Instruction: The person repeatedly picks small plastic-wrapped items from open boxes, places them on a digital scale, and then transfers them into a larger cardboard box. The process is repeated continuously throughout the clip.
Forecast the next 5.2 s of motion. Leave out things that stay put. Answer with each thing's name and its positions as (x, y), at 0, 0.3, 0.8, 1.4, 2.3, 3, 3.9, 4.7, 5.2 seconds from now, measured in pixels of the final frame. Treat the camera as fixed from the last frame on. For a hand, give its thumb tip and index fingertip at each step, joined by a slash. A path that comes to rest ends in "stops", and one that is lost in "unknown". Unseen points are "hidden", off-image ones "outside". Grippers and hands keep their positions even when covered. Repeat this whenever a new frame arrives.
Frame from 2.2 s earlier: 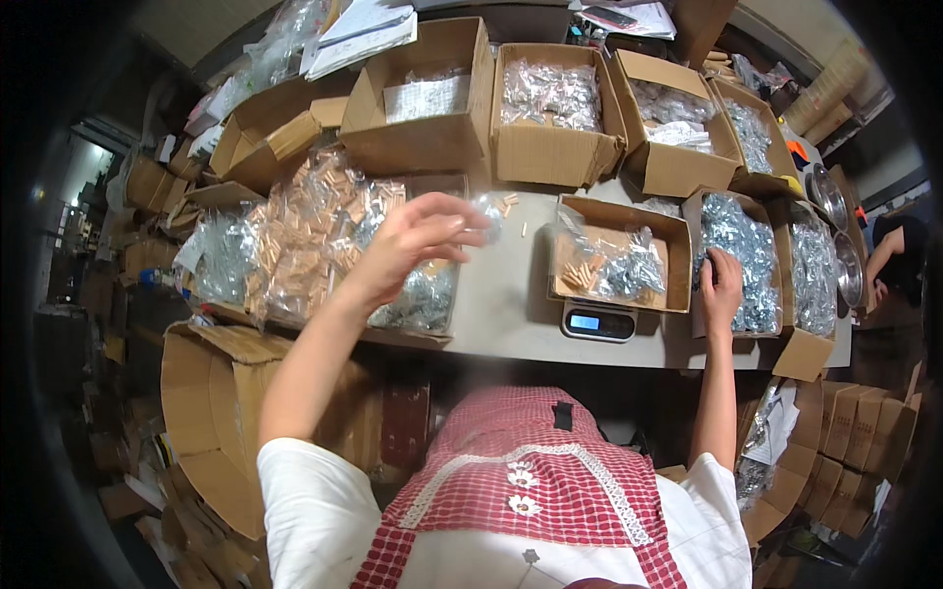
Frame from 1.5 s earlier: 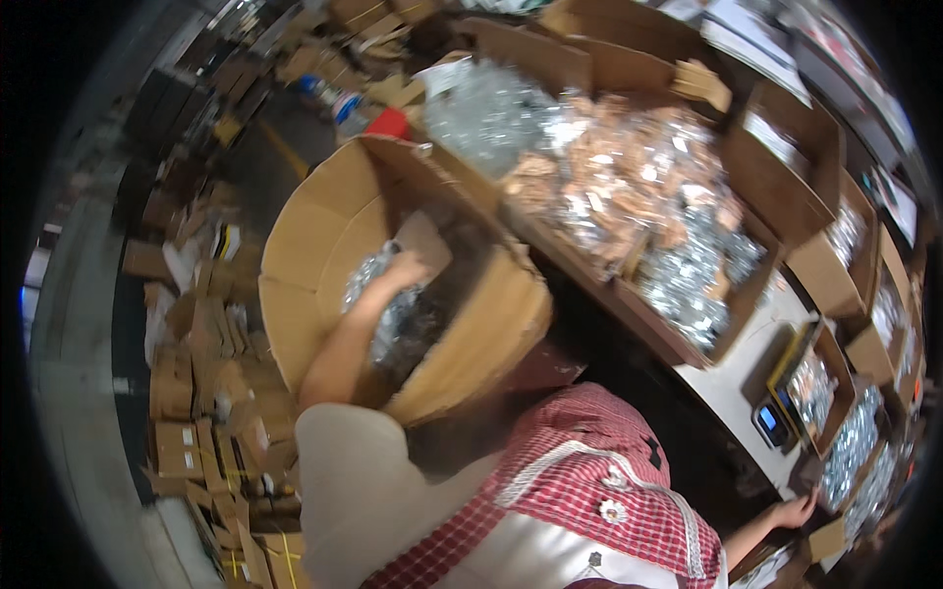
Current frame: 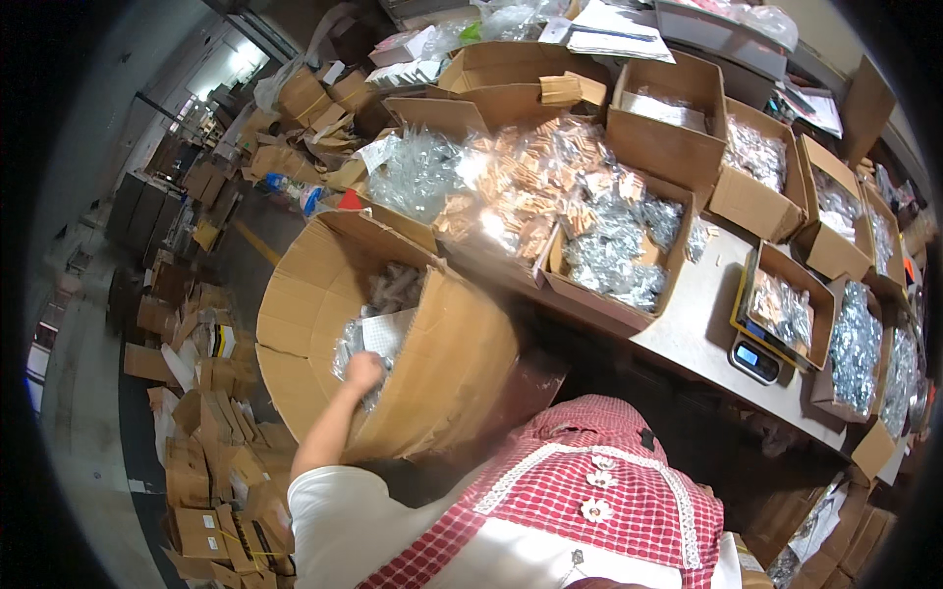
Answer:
small cardboard tray with yellow and black sides: (785, 306) (785, 306) (785, 306) (785, 306) (785, 306) (785, 306) (782, 313) (914, 373) hidden
clear zip bag of long dark parts: (364, 361) (347, 248) (685, 334) (794, 336) (789, 301) (789, 301) (780, 302) (904, 365) hidden
small bag of wooden dowels: (765, 299) (765, 299) (765, 299) (765, 299) (765, 299) (765, 299) (769, 305) (920, 348) hidden
small bag of silver hardware: (788, 315) (788, 315) (788, 315) (788, 315) (788, 315) (788, 315) (785, 329) (905, 392) hidden
left hand: (377, 366)/(378, 366) (313, 286)/(317, 273) (661, 322)/(679, 311) (761, 310)/(753, 312) (711, 285)/(714, 296) (730, 303)/(711, 300) (740, 302)/(720, 291) (820, 325)/(802, 309) (825, 337)/(821, 314)
right hand: (695, 486)/(691, 482) (703, 464)/(701, 465) (755, 438)/(757, 408) (831, 354)/(825, 347) (820, 423)/(817, 416) (812, 383)/(801, 383) (824, 366)/(803, 367) (903, 443)/(898, 420) unknown

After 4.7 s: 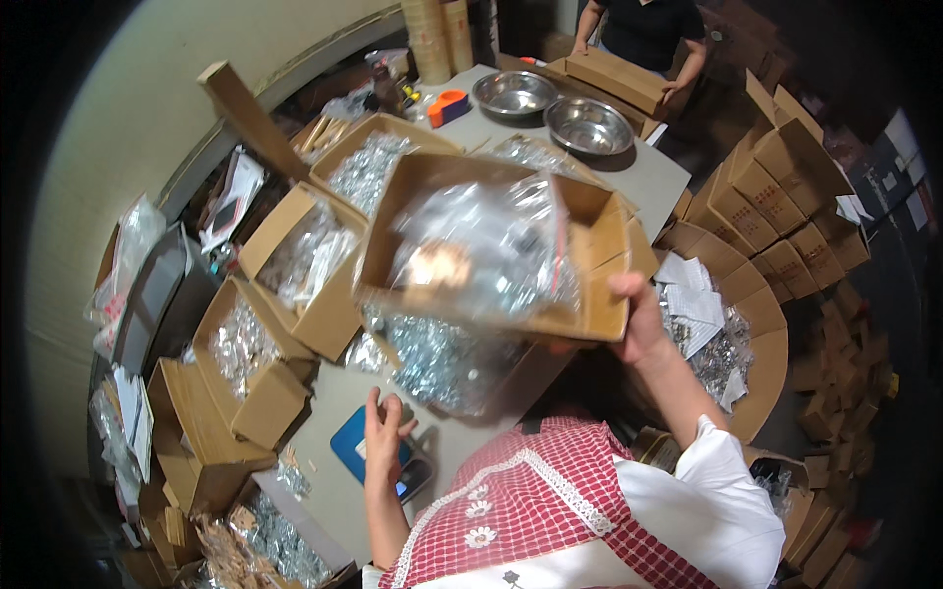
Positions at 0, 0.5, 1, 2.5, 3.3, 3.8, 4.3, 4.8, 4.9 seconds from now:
small cardboard tray with yellow and black sides: (498, 247) (634, 95) (622, 86) (352, 451) (391, 482) stops
clear zip bag of long dark parts: (494, 240) (615, 102) (601, 133) stops
bunch of plastic-wrapped black metal legs: hidden hidden hidden hidden hidden (737, 488) (720, 495) (778, 458) (792, 460)
left hand: (387, 398)/(378, 388) (413, 375)/(387, 370) (489, 318)/(491, 302) (429, 505)/(429, 487) (638, 531)/(647, 526) (695, 510)/(708, 500) (718, 504)/(723, 484) (783, 467)/(788, 454) (795, 472)/(798, 458)
right hand: (612, 279)/(575, 269) (630, 120)/(658, 107) (639, 123)/(655, 94) (409, 415)/(418, 387) (757, 508)/(762, 498) (729, 490)/(741, 478) (714, 516)/(718, 502) (765, 532)/(764, 524) (779, 534)/(777, 525)

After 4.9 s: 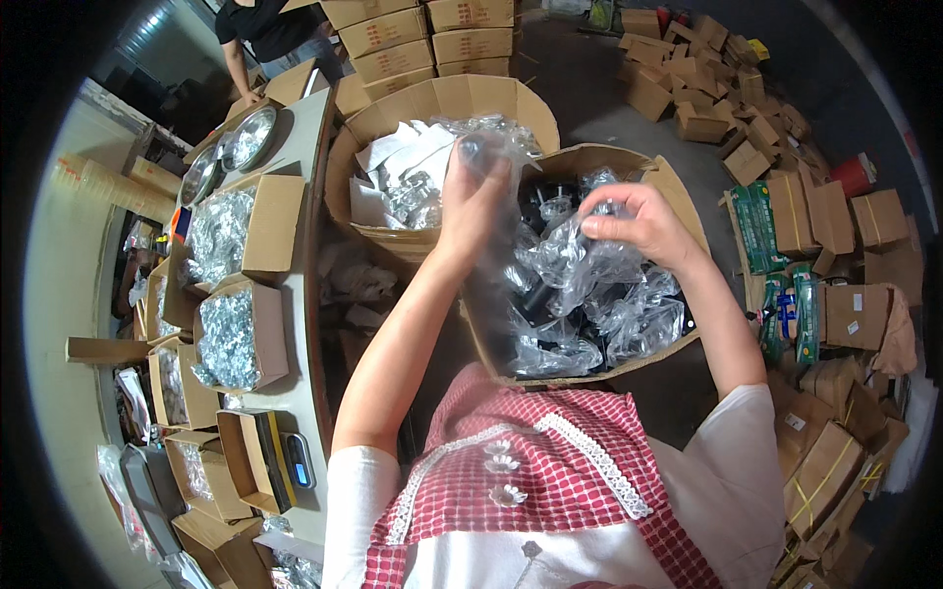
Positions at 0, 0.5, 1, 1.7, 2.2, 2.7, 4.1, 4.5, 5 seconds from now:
bunch of plastic-wrapped black metal legs: (483, 159) (515, 230) (469, 227) (339, 243) (466, 277) (435, 388) (411, 390) (379, 410) (346, 440)
left hand: (504, 162)/(498, 149) (523, 247)/(518, 217) (436, 200)/(445, 187) (325, 220)/(341, 206) (479, 313)/(469, 272) (424, 385)/(421, 358) (421, 408)/(431, 368) (359, 413)/(387, 378) (362, 454)/(376, 415)
right hand: (587, 230)/(581, 224) (536, 190)/(526, 193) (516, 257)/(491, 231) (482, 238)/(487, 239) (498, 328)/(476, 289) (484, 385)/(470, 393) (486, 331)/(499, 313) (497, 291)/(495, 280) (490, 226)/(502, 241)

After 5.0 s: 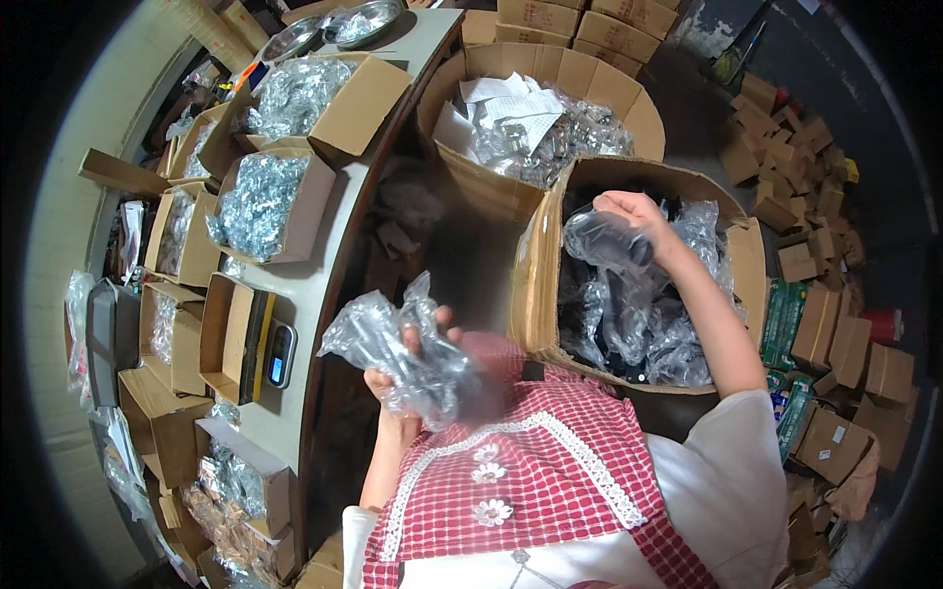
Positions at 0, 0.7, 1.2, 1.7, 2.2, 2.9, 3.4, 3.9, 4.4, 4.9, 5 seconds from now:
bunch of plastic-wrapped black metal legs: (405, 353) (269, 168) (288, 12) (356, 15) (286, 22) hidden hidden hidden hidden hidden hidden
small bag of short silver screws: hidden hidden hidden hidden hidden hidden hidden (175, 517) (139, 503) (142, 464) (143, 452)
left hand: (380, 375)/(414, 337) (271, 169)/(316, 143) (287, 20)/(302, 17) (354, 20)/(360, 26) (205, 148)/(214, 148) (161, 510)/(164, 510) (208, 514)/(199, 506) (164, 526)/(163, 530) (123, 507)/(128, 513) (204, 412)/(202, 409) (205, 399)/(202, 384)
right hand: (596, 203)/(598, 222) (341, 142)/(346, 161) (420, 85)/(418, 95) (513, 109)/(518, 110) (415, 69)/(409, 70) (296, 199)/(300, 197) (315, 183)/(317, 179) (309, 192)/(311, 188) (298, 204)/(297, 200) (284, 217)/(283, 216) (285, 216)/(284, 215)

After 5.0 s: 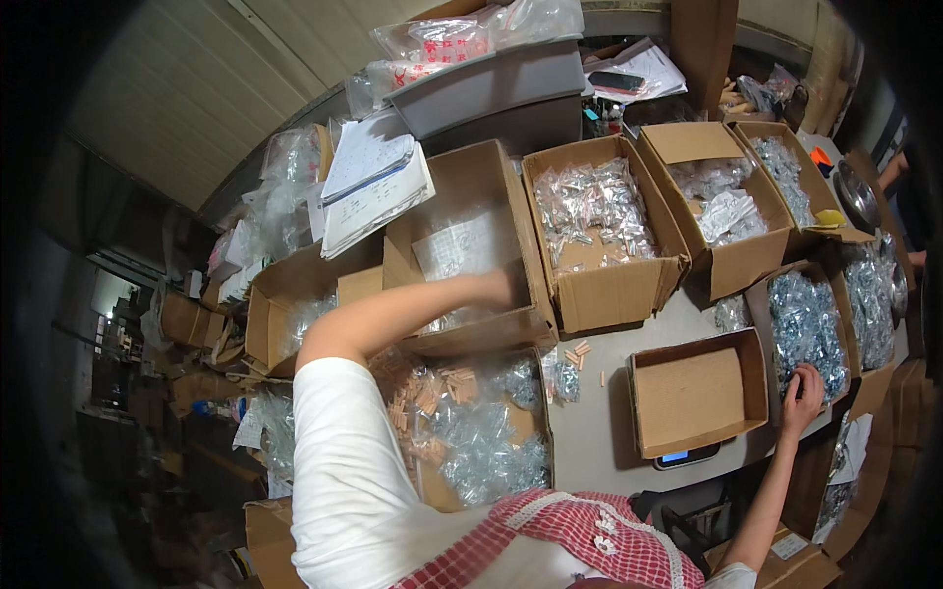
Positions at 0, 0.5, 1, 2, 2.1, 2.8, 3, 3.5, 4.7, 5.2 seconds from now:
small bag of short silver screws: (395, 238) (484, 234) (603, 316) (655, 395) stops
small clear bag with a metal fitting: hidden (491, 226) (651, 301) (704, 411) stops
small clear packet of pale fittings: hidden hidden hidden hidden hidden hidden (651, 206) (720, 200) (804, 351) (789, 369)
left hand: (538, 312)/(543, 287) (488, 242)/(489, 232) (635, 314)/(656, 298) (622, 188)/(629, 186) (627, 189)/(635, 187) (667, 207)/(661, 200) (656, 202)/(647, 199) (721, 193)/(715, 200) (812, 327)/(812, 327) (796, 334)/(795, 335)
right hand: (800, 375)/(799, 372) (797, 373)/(798, 368) (794, 370)/(794, 366) (793, 376)/(793, 373) (793, 376)/(793, 373) (830, 399)/(830, 392) (861, 387)/(860, 381) (836, 199)/(829, 194) (846, 264)/(853, 255) (833, 294)/(824, 300)

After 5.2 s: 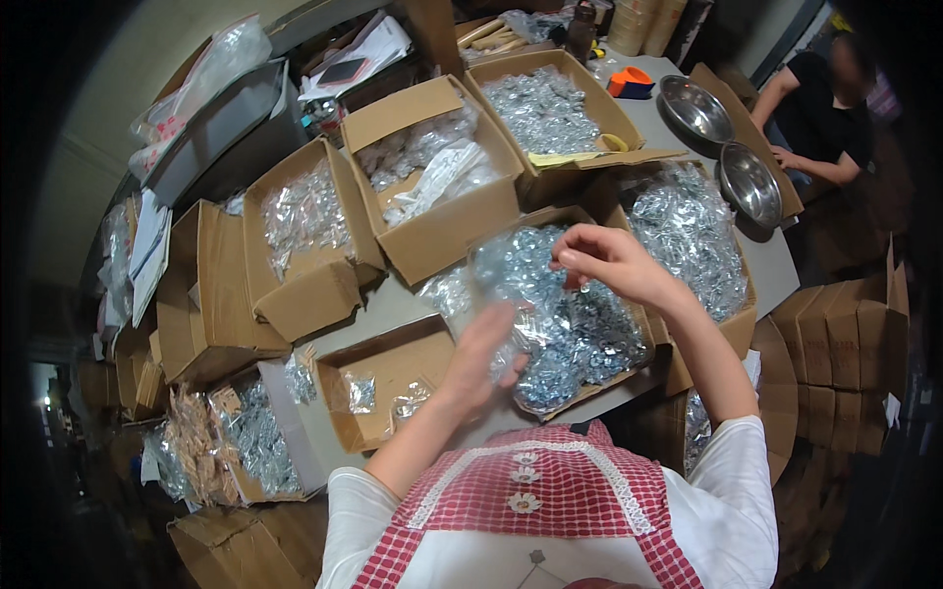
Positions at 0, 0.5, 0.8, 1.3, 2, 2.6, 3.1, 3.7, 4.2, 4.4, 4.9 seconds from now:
small clear packet of pale fittings: (504, 353) (413, 359) (431, 383) stops
small bag of bluish metal washers: (548, 265) (500, 267) (439, 339) (387, 391) (376, 398) stops
clear bag of long silver screws: hidden hidden hidden hidden (302, 358) (289, 378) (324, 362) (395, 372) (397, 358) stops
left hand: (504, 312)/(522, 308) (424, 372)/(422, 355) (389, 397)/(390, 376) (301, 428)/(308, 419) (264, 385)/(261, 381) (244, 399)/(248, 407) (309, 402)/(300, 415) (366, 417)/(385, 443) (399, 394)/(399, 429) (411, 455)/(419, 478) (281, 431)/(282, 408)
right hand: (566, 250)/(563, 257) (519, 248)/(517, 261) (473, 315)/(476, 324) (417, 360)/(423, 365) (555, 291)/(566, 288) (560, 290)/(567, 285) (550, 294)/(557, 289) (538, 301)/(547, 299) (542, 299)/(550, 297) (547, 299)/(555, 294) (561, 289)/(569, 284)

